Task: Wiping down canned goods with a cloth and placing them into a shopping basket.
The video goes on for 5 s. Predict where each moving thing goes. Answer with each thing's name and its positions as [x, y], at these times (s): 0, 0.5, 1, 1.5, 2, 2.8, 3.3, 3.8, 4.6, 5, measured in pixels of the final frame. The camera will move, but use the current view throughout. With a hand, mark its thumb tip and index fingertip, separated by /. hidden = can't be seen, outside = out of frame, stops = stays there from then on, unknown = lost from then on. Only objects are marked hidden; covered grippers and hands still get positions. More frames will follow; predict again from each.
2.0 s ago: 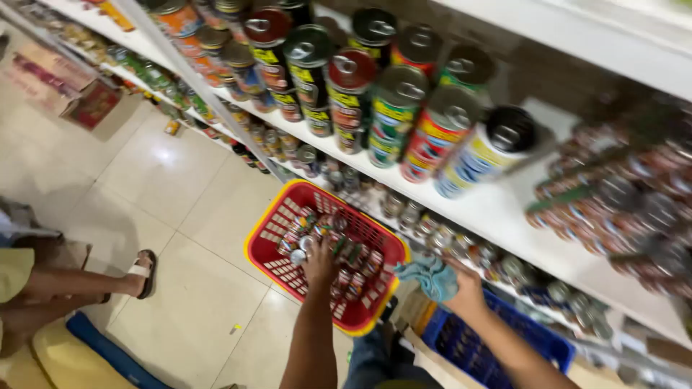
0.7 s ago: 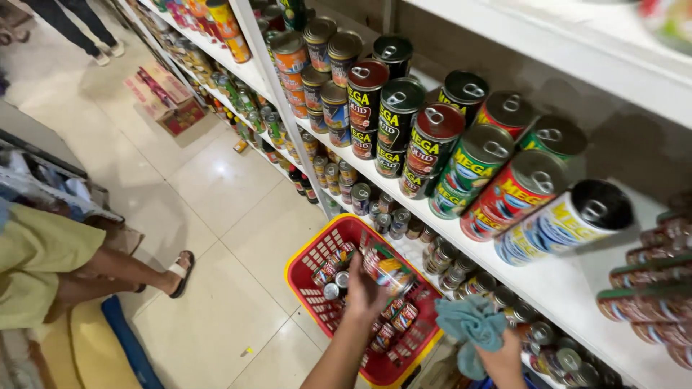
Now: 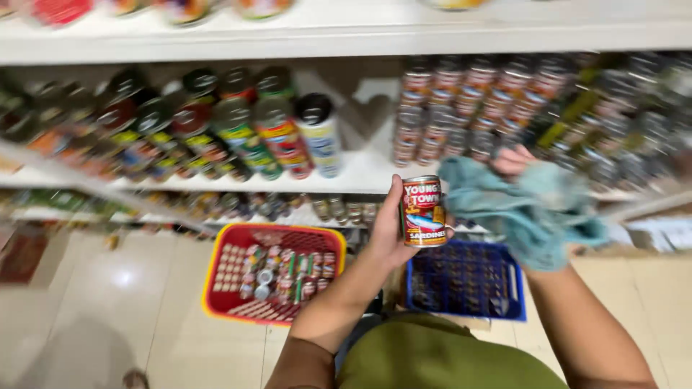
teal polka-dot cloth: [524, 205] [473, 237] [467, 251] [461, 262] [538, 239] [455, 260] [451, 286] [466, 267] [452, 275] [528, 245]
red Young's Town sardine can: [423, 211] [438, 213] [454, 216] [447, 211] [463, 227] [451, 217] [445, 211] hidden hidden [449, 238]
left hand: [398, 179]/[443, 191] [466, 192]/[510, 212] [455, 190]/[466, 182] [422, 195]/[446, 194] [444, 185]/[482, 201] [386, 186]/[451, 181] [421, 185]/[433, 175] [464, 243]/[427, 165] [441, 226]/[436, 180] [463, 227]/[452, 175]
right hand: [480, 169]/[473, 148] [456, 277]/[471, 202] [461, 256]/[454, 233] [467, 267]/[453, 251] [522, 234]/[558, 197] [451, 266]/[441, 254] [454, 288]/[445, 281] [463, 277]/[458, 226] [470, 272]/[441, 254] [524, 224]/[507, 207]

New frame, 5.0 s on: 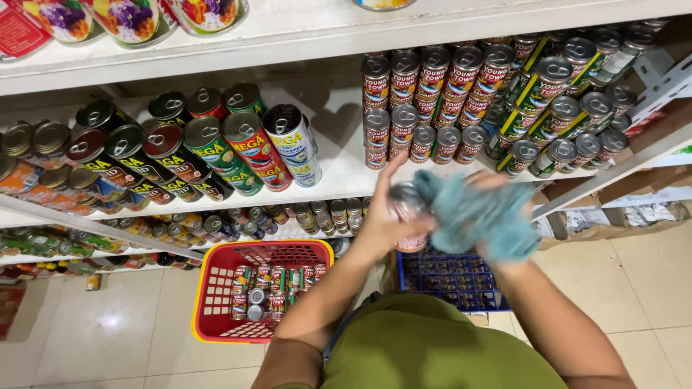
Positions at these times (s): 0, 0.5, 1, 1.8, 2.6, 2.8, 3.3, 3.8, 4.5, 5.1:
teal polka-dot cloth: [481, 214] [403, 224] [420, 229] [484, 209] [522, 227] [524, 233] [517, 224] [495, 218] [482, 231] [502, 241]
red Young's Town sardine can: [409, 216] [404, 187] [403, 183] [457, 160] [431, 113] stops
left hand: [426, 208]/[411, 162] [393, 170]/[425, 179] [410, 163]/[418, 169] [461, 176]/[447, 147] [436, 125]/[427, 113] [434, 125]/[426, 108] [432, 129]/[426, 118] [469, 205]/[462, 191] [456, 194]/[450, 185] [429, 206]/[430, 195]
right hand: [474, 194]/[459, 182] [393, 248]/[397, 197] [414, 229]/[411, 199] [476, 184]/[490, 174] [522, 209]/[539, 202] [525, 213]/[541, 207] [517, 201]/[524, 197] [526, 194]/[490, 190] [532, 212]/[508, 193] [582, 210]/[581, 217]

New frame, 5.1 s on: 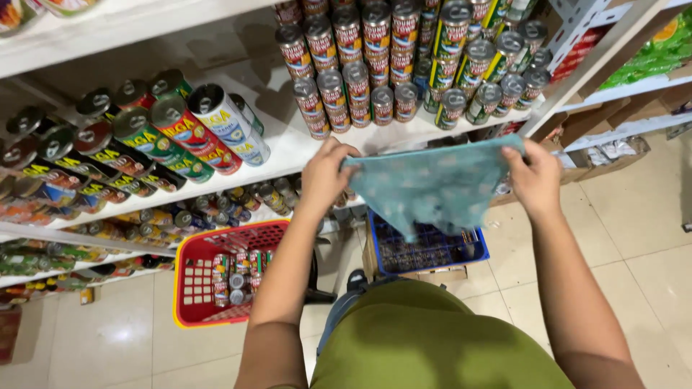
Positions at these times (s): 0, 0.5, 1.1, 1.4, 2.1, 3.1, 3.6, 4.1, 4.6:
teal polka-dot cloth: [432, 188] [445, 183] [465, 200] [472, 184] [494, 250] [319, 231] [345, 225] [334, 223] [336, 217]
left hand: [358, 165]/[358, 154] [330, 198]/[337, 177] [392, 188]/[389, 171] [385, 192]/[392, 172] [421, 247]/[439, 213] [211, 261]/[199, 249] [267, 269]/[243, 261] [274, 266]/[257, 251] [242, 233]/[229, 227]
right hand: [504, 148]/[503, 155] [557, 180]/[546, 172] [536, 180]/[558, 151] [555, 171]/[566, 147] [521, 189]/[533, 175] [330, 219]/[323, 202] [349, 212]/[355, 207] [334, 213]/[343, 214] [340, 207]/[344, 207]

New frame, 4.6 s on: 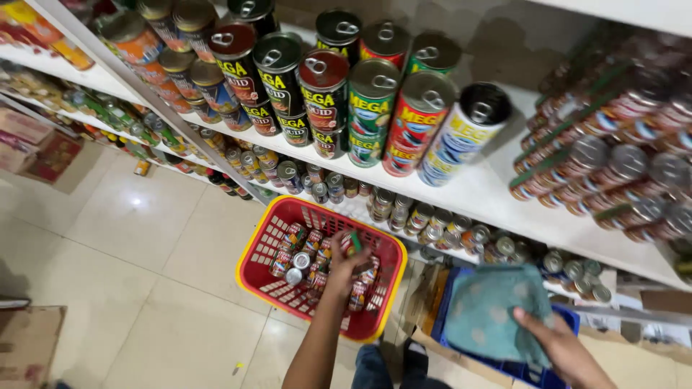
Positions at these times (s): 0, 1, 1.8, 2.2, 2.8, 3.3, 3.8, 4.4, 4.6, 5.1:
teal polka-dot cloth: [497, 313] [572, 369] outside outside outside outside outside outside outside outside
red Young's Town sardine can: [354, 246] hidden outside outside outside outside outside outside outside outside
left hand: [370, 253]/[353, 233] [544, 299]/[580, 295] [504, 316]/[572, 301] [610, 317]/[646, 358] [610, 318]/[624, 327] [576, 307]/[632, 330] [625, 387]/[603, 298] outside/[625, 331] outside/[645, 345] outside/[643, 332]
right hand: [519, 313]/[509, 305] outside/[595, 345] outside outside outside outside outside outside outside outside

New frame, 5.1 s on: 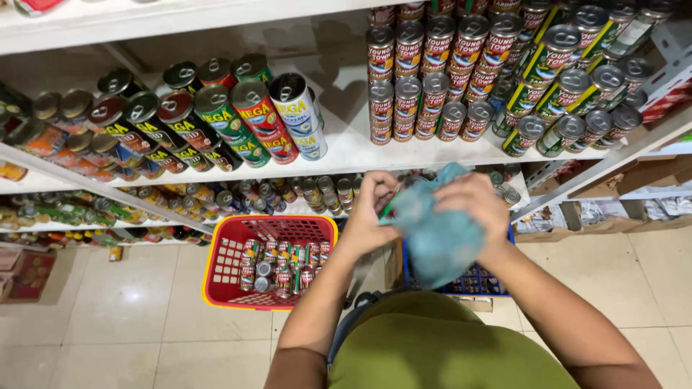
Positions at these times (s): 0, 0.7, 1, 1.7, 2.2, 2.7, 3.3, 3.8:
teal polka-dot cloth: [438, 229] [396, 226] [419, 222] [489, 226] [515, 247] [505, 247] [456, 238] [372, 240]
red Young's Town sardine can: [394, 205] [394, 190] [394, 185] [476, 111] [469, 93] [464, 88] stops
left hand: [417, 223]/[402, 179] [387, 165]/[415, 175] [392, 165]/[419, 170] [491, 118]/[471, 89] [469, 109]/[468, 87] [465, 104]/[462, 92] [389, 188]/[393, 157] [272, 259]/[254, 244]
right hand: [447, 229]/[438, 206] [393, 242]/[388, 212] [429, 230]/[407, 211] [488, 229]/[485, 207] [517, 241]/[518, 230] [502, 239]/[506, 228] [451, 233]/[454, 219] [371, 235]/[368, 223]

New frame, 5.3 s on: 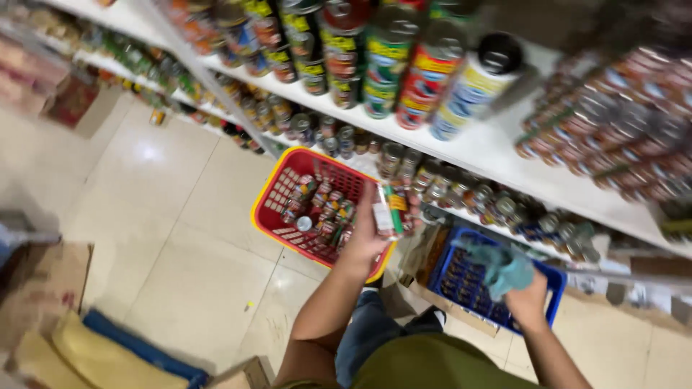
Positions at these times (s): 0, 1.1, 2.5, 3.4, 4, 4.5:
teal polka-dot cloth: [500, 266] [545, 368] [585, 319] [537, 317] [554, 354] [598, 321]
red Young's Town sardine can: [390, 210] hidden hidden hidden [522, 244] hidden
left hand: [365, 183]/[407, 181] [500, 235]/[542, 258] [608, 307]/[673, 345] [606, 319]/[619, 299] [504, 216]/[562, 252] [530, 226]/[529, 226]
right hand: [494, 271]/[511, 253] [559, 373]/[540, 345] [536, 346]/[591, 307] [541, 345]/[525, 307] [563, 380]/[545, 340] [568, 331]/[608, 306]

